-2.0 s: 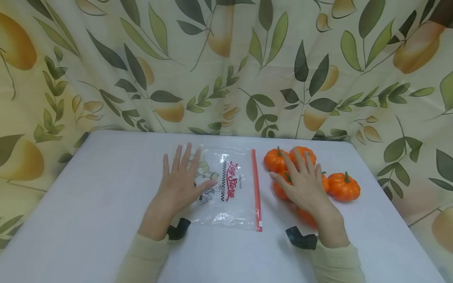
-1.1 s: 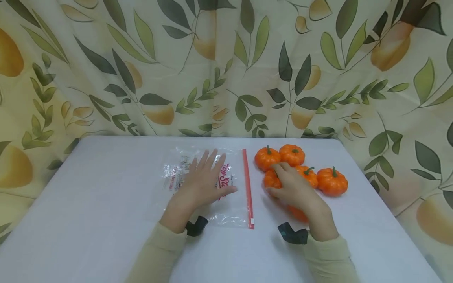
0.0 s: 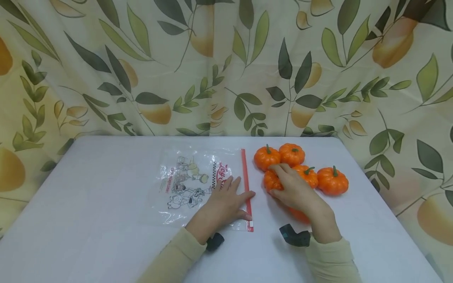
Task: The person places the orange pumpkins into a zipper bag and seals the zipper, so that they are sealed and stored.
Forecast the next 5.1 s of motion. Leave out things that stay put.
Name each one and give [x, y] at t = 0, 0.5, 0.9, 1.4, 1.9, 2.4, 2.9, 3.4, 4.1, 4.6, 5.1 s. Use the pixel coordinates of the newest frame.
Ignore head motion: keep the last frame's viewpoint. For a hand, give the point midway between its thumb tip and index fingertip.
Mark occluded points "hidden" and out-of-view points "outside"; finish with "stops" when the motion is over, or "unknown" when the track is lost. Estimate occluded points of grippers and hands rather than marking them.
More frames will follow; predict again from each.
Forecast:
clear printed zipper bag with red zip: [201, 187] [200, 188] [201, 189] [200, 193] [199, 189] [199, 190] [199, 191] [197, 195] [197, 194] stops
small orange pumpkin: [275, 181] [275, 181] [276, 181] [275, 182] [273, 183] [272, 183] [263, 181] [255, 184] [253, 182] [248, 183] [241, 181]
left hand: [261, 205] [258, 207] [257, 209] [256, 211] [252, 210] [252, 211] [253, 212] [255, 217] [255, 216] [252, 211] [252, 207]
right hand: [277, 180] [277, 179] [280, 179] [281, 180] [282, 182] [279, 179] [270, 176] [262, 178] [260, 177] [261, 183] [255, 184]

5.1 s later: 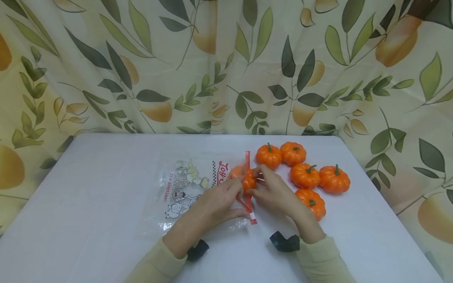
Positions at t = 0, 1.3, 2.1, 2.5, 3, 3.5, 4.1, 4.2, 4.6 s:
small orange pumpkin: [243, 179] [234, 175] [229, 172] [222, 172] stops
small orange pumpkin: [309, 205] [309, 205] [309, 205] [309, 205] [309, 205] [309, 205] [306, 207] [305, 206] [295, 201]
left hand: [255, 205] [254, 213] [246, 209] [247, 208] unknown
right hand: [257, 182] [254, 183] [252, 180] [251, 180] [272, 177] [295, 186] [299, 199] [299, 199] [291, 193]

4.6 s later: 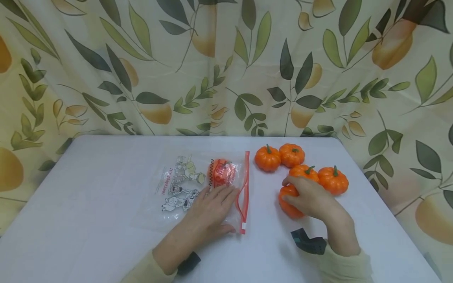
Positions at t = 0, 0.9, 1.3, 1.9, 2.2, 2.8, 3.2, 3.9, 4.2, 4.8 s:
small orange pumpkin: [294, 201] [279, 192] [273, 189] [271, 188] [264, 185] [251, 184] [247, 184] [241, 181] [240, 181] [237, 178]
right hand: [290, 194] [280, 184] [278, 187] [276, 184] [270, 183] [257, 181] [258, 182] [253, 179] [255, 183] [255, 185]

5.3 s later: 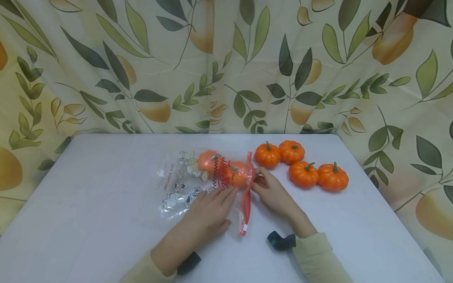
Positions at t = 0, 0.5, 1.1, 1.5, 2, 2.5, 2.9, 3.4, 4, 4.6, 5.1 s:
small orange pumpkin: [239, 175] [228, 169] [225, 168] stops
small orange pumpkin: [303, 175] [303, 175] [303, 175] [303, 175] [303, 175] [303, 174] [302, 173] [299, 174] [298, 175] [293, 174] [285, 173]
right hand: [256, 180] [254, 179] [253, 180] [269, 175] [295, 163] [306, 165] [306, 168] [304, 170] [301, 171] [297, 170] [289, 168]

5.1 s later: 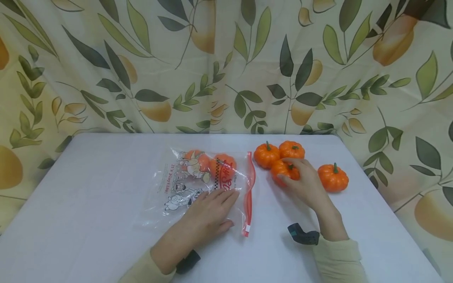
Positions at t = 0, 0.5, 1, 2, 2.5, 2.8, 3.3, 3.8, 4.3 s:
small orange pumpkin: [285, 173] [279, 174] [266, 180] [251, 177] [248, 176] [246, 175] [241, 176] [239, 174] [230, 170]
right hand: [289, 168] [283, 170] [270, 177] [262, 178] [264, 181] [263, 183] [257, 178] [255, 180] [252, 179]

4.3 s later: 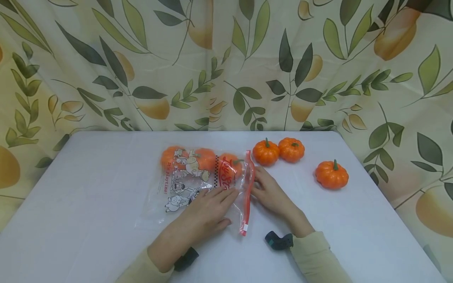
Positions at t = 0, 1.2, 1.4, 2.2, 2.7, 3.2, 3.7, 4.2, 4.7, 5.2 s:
small orange pumpkin: [265, 153] [265, 153] [265, 153] [265, 153] [267, 156] [272, 172] [272, 178] [273, 180] [272, 183] [268, 186]
right hand: [251, 177] [273, 150] [270, 145] [265, 153] [268, 152] [272, 166] [273, 169] [280, 179] [279, 181] [276, 184]

